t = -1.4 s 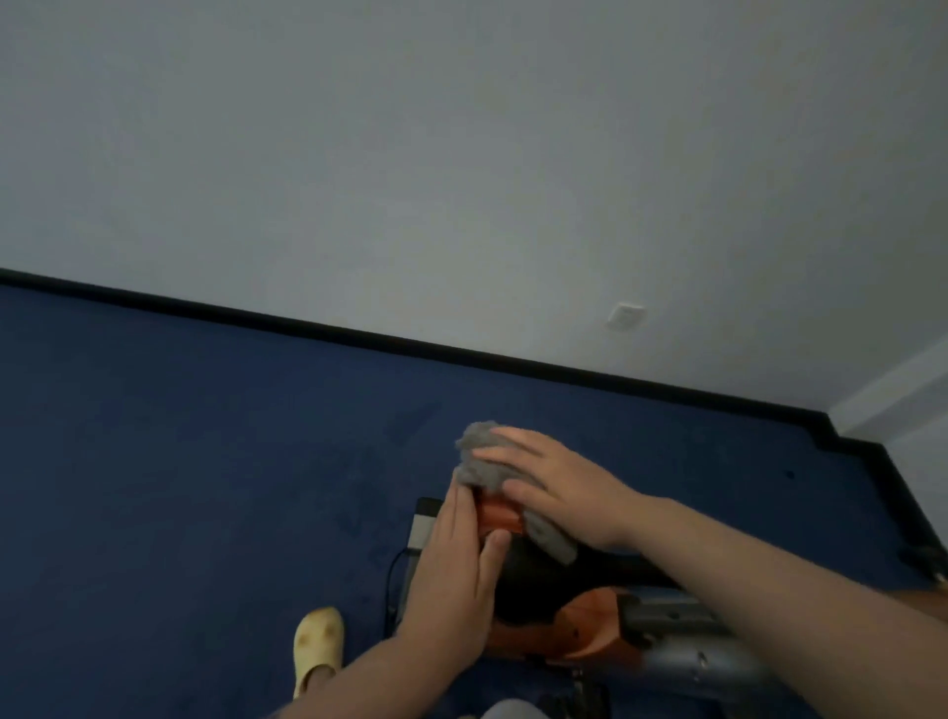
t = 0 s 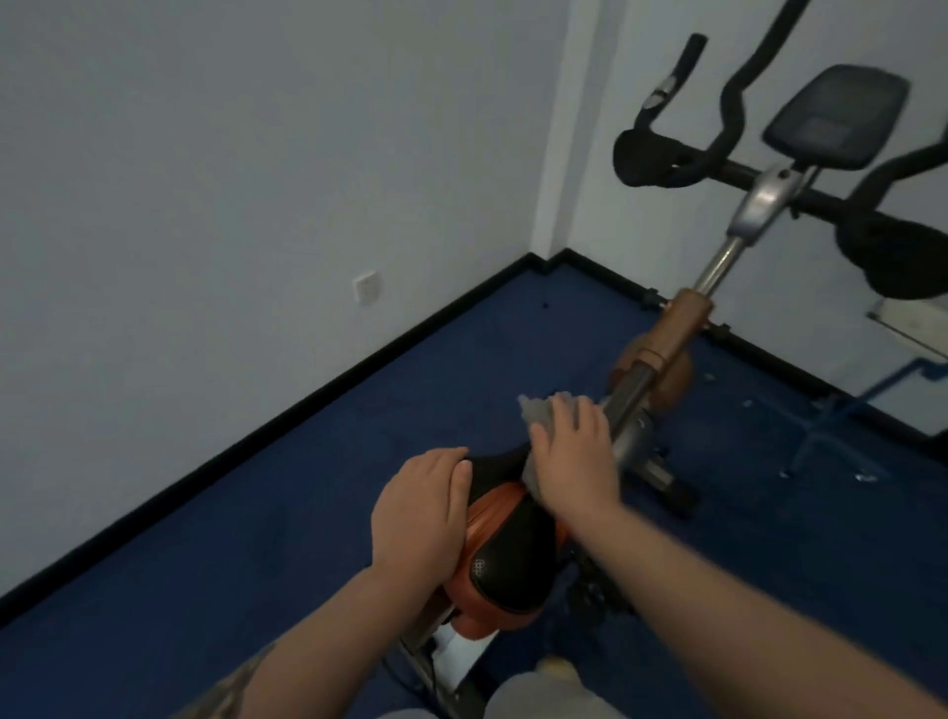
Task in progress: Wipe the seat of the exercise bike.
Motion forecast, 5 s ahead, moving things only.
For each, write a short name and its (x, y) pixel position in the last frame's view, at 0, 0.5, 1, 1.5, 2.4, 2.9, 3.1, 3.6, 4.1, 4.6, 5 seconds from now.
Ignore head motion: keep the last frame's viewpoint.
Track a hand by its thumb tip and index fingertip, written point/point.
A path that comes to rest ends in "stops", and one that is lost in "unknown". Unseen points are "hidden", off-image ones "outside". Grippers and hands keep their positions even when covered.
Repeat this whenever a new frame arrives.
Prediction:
gray rag: (542, 430) (496, 497) (531, 490) (517, 482) (498, 513) (526, 508) (562, 444) (467, 494) (592, 648) outside outside
left hand: (460, 461)/(468, 453) (448, 455)/(470, 453) (451, 456)/(470, 447) (452, 458)/(471, 450) (450, 457)/(470, 447) (450, 459)/(468, 447) (448, 462)/(468, 447) (436, 445)/(465, 470) (469, 494)/(450, 458) outside/(840, 655) outside
right hand: (541, 419)/(561, 400) (472, 520)/(532, 475) (512, 494)/(573, 469) (496, 488)/(535, 449) (468, 528)/(535, 482) (503, 504)/(568, 478) (550, 430)/(604, 430) (444, 515)/(446, 465) (573, 640)/(570, 592) outside outside

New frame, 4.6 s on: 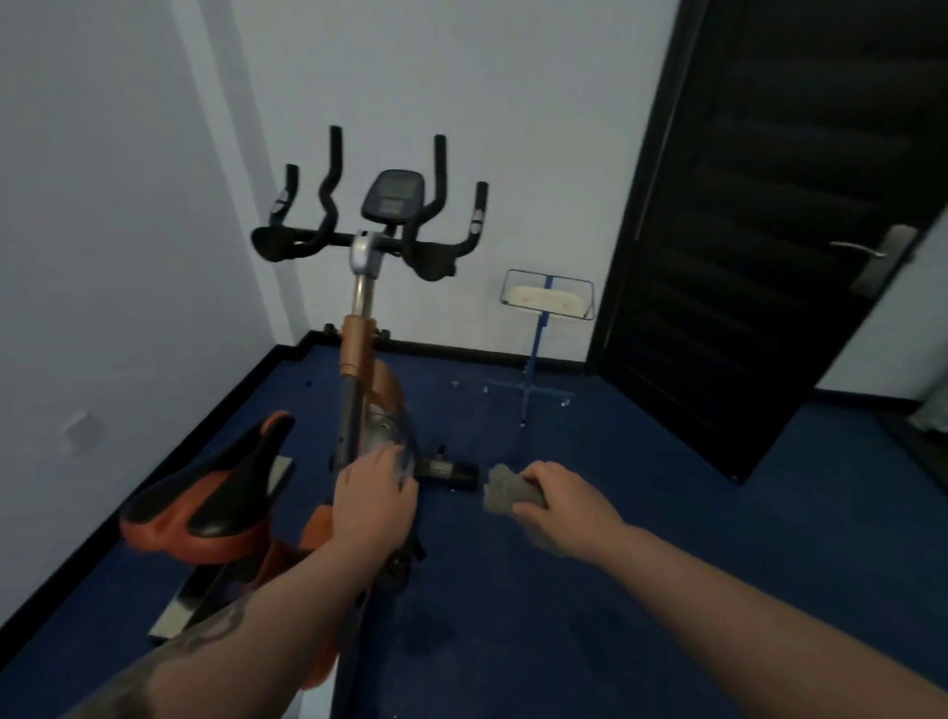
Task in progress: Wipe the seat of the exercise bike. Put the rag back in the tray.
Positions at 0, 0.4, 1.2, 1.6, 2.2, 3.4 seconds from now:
gray rag: (512, 497) (621, 459) (642, 369) (646, 328) (590, 273) (543, 293)
left hand: (408, 471)/(400, 441) (534, 455)/(531, 436) (595, 348)/(594, 338) (603, 306)/(601, 300) (555, 262)/(555, 262) (527, 284)/(523, 285)
right hand: (512, 503)/(517, 484) (638, 474)/(629, 438) (646, 364)/(645, 360) (647, 323)/(650, 322) (590, 265)/(597, 268) (544, 293)/(543, 292)

